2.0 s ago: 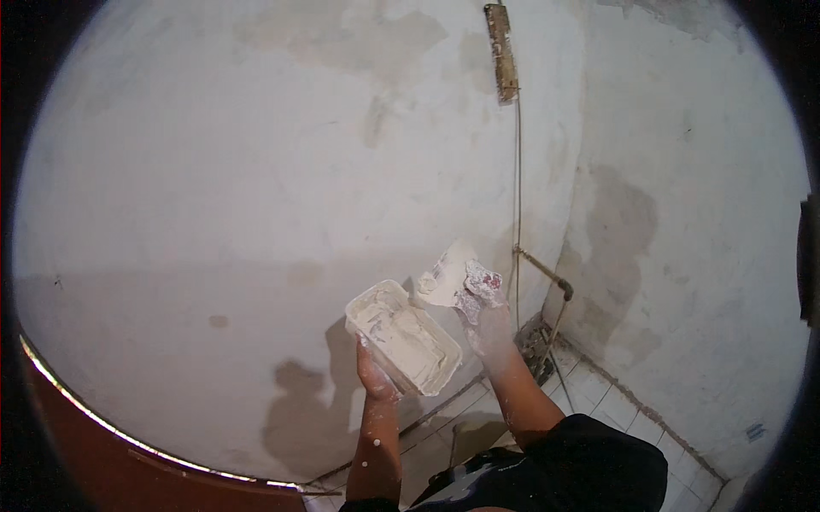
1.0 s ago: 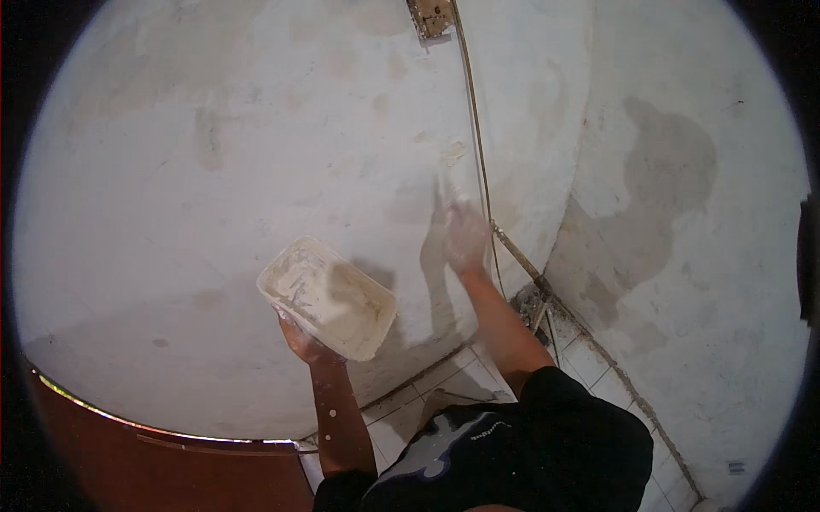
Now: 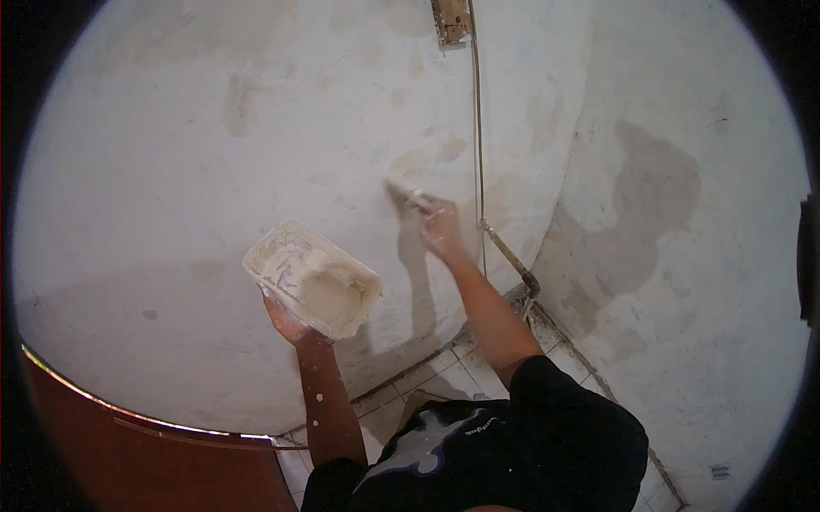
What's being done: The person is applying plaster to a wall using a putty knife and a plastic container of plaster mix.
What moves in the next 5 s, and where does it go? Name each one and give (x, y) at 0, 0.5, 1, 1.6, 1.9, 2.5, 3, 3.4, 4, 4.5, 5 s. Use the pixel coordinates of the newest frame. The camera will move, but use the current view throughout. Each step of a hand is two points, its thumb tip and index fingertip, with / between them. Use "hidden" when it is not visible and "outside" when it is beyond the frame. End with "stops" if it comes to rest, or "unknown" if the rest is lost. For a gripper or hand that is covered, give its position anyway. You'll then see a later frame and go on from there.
rectangular plastic plaster container: (313, 279) (305, 280) (306, 275) (304, 276) (307, 273) (305, 276) (296, 279) (308, 271) (296, 277) (322, 253) (282, 283)
plaster-covered putty knife: (413, 196) (442, 157) (457, 153) (409, 183) (492, 158) (404, 174) (399, 154) (424, 177) (446, 141) (404, 158) (359, 171)
left hand: (263, 291)/(275, 259) (256, 289)/(268, 255) (255, 293)/(264, 258) (254, 294)/(264, 260) (267, 294)/(267, 259) (255, 289)/(268, 256) (253, 294)/(258, 263) (263, 288)/(267, 255) (253, 295)/(259, 262) (274, 267)/(283, 235) (242, 304)/(244, 269)
right hand: (424, 215)/(419, 201) (442, 174)/(450, 168) (448, 167)/(452, 158) (417, 203)/(415, 193) (490, 158)/(492, 159) (408, 180)/(408, 166) (399, 172)/(401, 159) (429, 188)/(428, 179) (440, 144)/(447, 139) (409, 175)/(407, 159) (363, 193)/(360, 181)

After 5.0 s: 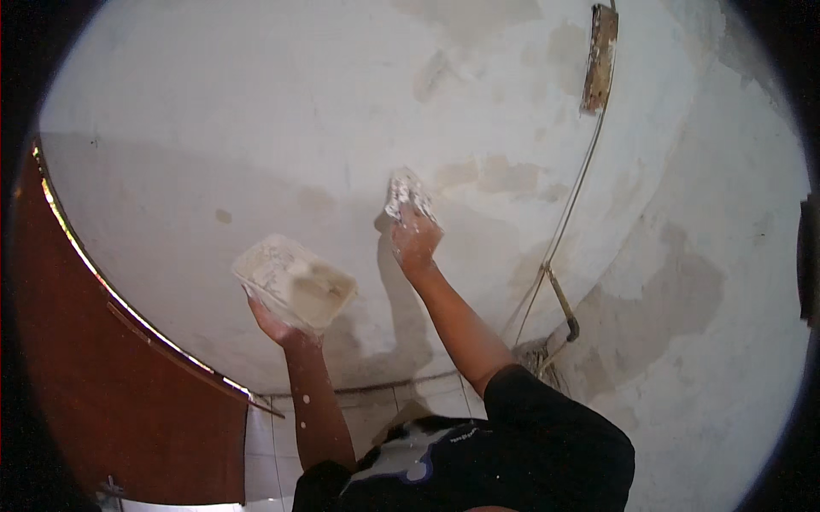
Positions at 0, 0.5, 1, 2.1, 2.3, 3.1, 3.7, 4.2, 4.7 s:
rectangular plastic plaster container: (293, 284) (328, 278) (278, 300) (390, 289) (357, 295) (339, 319) (328, 332) stops
plaster-covered putty knife: (406, 195) (493, 193) (415, 186) (566, 214) (535, 192) (410, 270) (389, 292) (392, 293) (396, 293)
left hand: (250, 293)/(263, 260) (276, 278)/(297, 252) (239, 308)/(252, 280) (344, 280)/(363, 262) (311, 294)/(329, 271) (293, 322)/(309, 298) (283, 336)/(301, 315) (287, 335)/(304, 311) (292, 335)/(310, 311)
right hand: (403, 217)/(404, 204) (485, 196)/(489, 192) (410, 204)/(417, 193) (563, 214)/(560, 209) (532, 191)/(536, 190) (420, 277)/(420, 262) (400, 300)/(400, 281) (399, 303)/(403, 285) (405, 305)/(408, 287)

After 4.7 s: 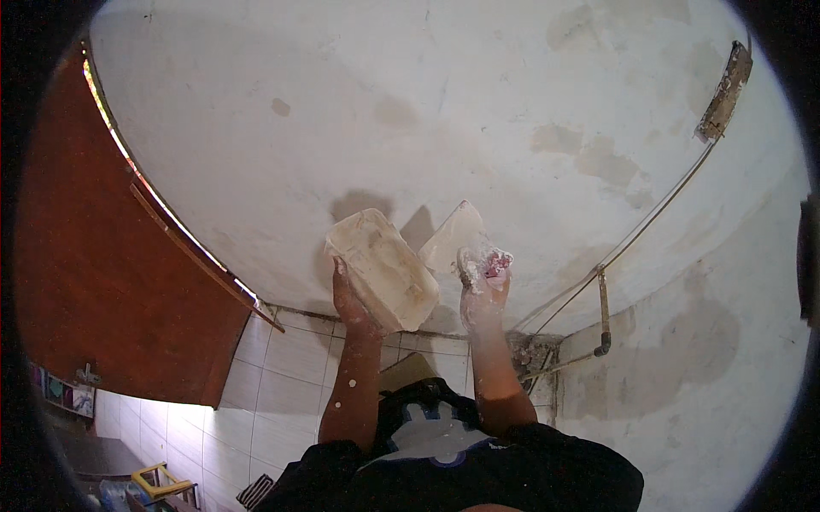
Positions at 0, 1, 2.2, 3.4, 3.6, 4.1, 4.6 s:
rectangular plastic plaster container: (382, 270) (390, 260) (379, 267) (371, 257) (384, 262) (355, 249) (295, 252)
plaster-covered putty knife: (464, 247) (446, 262) (427, 272) (455, 261) (454, 252) (543, 171) (417, 185)
left hand: (334, 262)/(360, 238) (349, 249)/(371, 233) (336, 256)/(356, 240) (325, 258)/(344, 237) (341, 255)/(358, 237) (302, 246)/(324, 223) (250, 265)/(262, 238)
right hand: (470, 263)/(478, 244) (442, 279)/(452, 259) (435, 280)/(432, 274) (469, 268)/(470, 254) (459, 261)/(464, 250) (526, 191)/(540, 174) (418, 209)/(419, 186)

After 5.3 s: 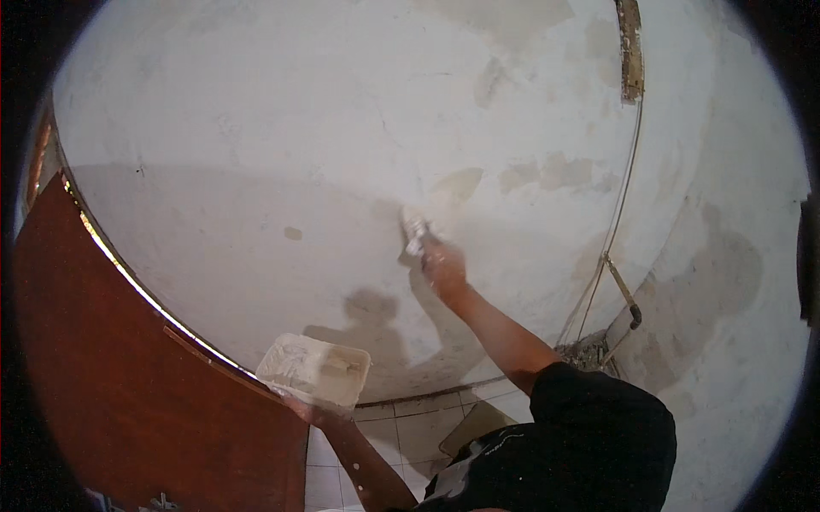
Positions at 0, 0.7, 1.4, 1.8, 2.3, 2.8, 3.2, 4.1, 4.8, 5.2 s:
rectangular plastic plaster container: (313, 372) (320, 365) (317, 375) (323, 367) (314, 369) (322, 362) (315, 371) (315, 374) (299, 387) (303, 385)
plaster-covered putty knife: (416, 233) (441, 220) (452, 206) (393, 281) (407, 213) (442, 214) (384, 235) (390, 252) (437, 212) (392, 272)
left hand: (280, 391)/(280, 364) (283, 383)/(289, 352) (286, 394)/(281, 361) (282, 391)/(292, 355) (287, 388)/(282, 361) (281, 377)/(290, 348) (281, 385)/(290, 358) (280, 391)/(291, 363) (267, 403)/(272, 373) (273, 404)/(271, 372)
right hand: (427, 249)/(425, 230) (439, 240)/(441, 224) (453, 224)/(455, 210) (406, 291)/(393, 280) (410, 233)/(409, 213) (443, 233)/(447, 215) (400, 256)/(389, 235) (392, 269)/(386, 250) (436, 233)/(439, 218) (407, 285)/(400, 275)

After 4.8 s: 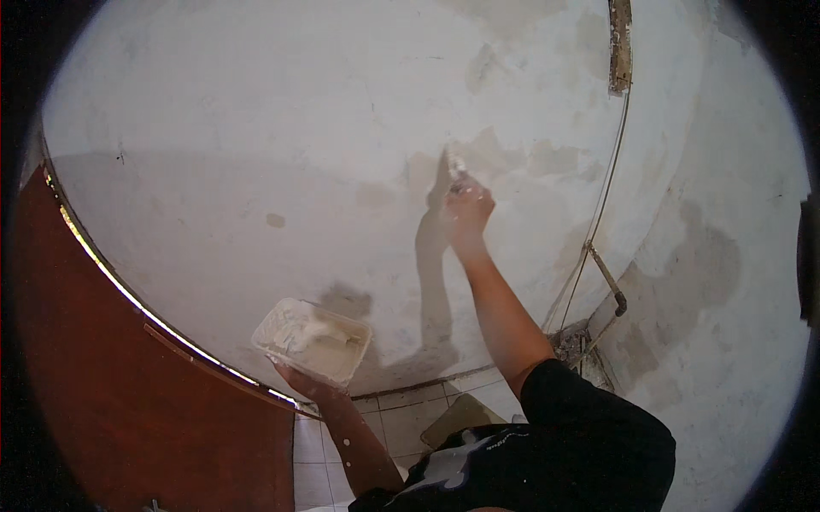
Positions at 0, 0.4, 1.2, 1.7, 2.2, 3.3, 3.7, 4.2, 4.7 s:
rectangular plastic plaster container: (311, 343) (318, 336) (327, 317) (333, 314) (332, 316) (342, 315) (412, 277) (431, 269) (434, 271)
plaster-covered putty knife: (456, 172) (412, 226) (421, 222) (493, 138) (437, 184) (459, 232) (495, 243) (506, 243) (480, 279)
left hand: (276, 359)/(281, 329) (286, 355)/(283, 325) (288, 342)/(292, 309) (336, 340)/(290, 314) (294, 338)/(289, 305) (294, 332)/(303, 296) (365, 275)/(381, 255) (387, 263)/(403, 246) (398, 259)/(405, 243)
right hand: (454, 190)/(457, 178) (426, 239)/(419, 229) (430, 237)/(425, 219) (491, 154)/(496, 143) (446, 198)/(438, 182) (468, 236)/(462, 223) (508, 252)/(505, 236) (517, 253)/(514, 238) (488, 294)/(492, 276)

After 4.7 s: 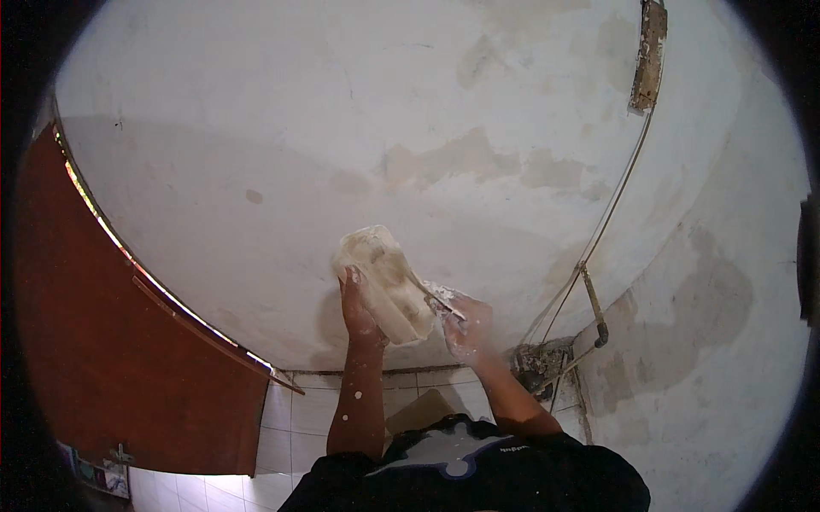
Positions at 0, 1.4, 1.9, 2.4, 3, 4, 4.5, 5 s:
rectangular plastic plaster container: (386, 285) (399, 301) (383, 307) (335, 311) (333, 312) (333, 299) (344, 294) (331, 299)
plaster-covered putty knife: (438, 298) (468, 292) (525, 239) (444, 244) (513, 198) (431, 243) (552, 199) (428, 242)
left hand: (347, 270)/(363, 249) (359, 297)/(363, 276) (343, 296)/(359, 280) (288, 314)/(305, 288) (288, 312)/(302, 285) (286, 302)/(303, 280) (296, 294)/(314, 270) (286, 303)/(303, 274)
right hand: (444, 315)/(451, 298) (478, 301)/(480, 291) (524, 250)/(532, 236) (455, 263)/(454, 249) (504, 211)/(513, 208) (432, 264)/(430, 245) (540, 209)/(548, 207) (434, 260)/(433, 245)

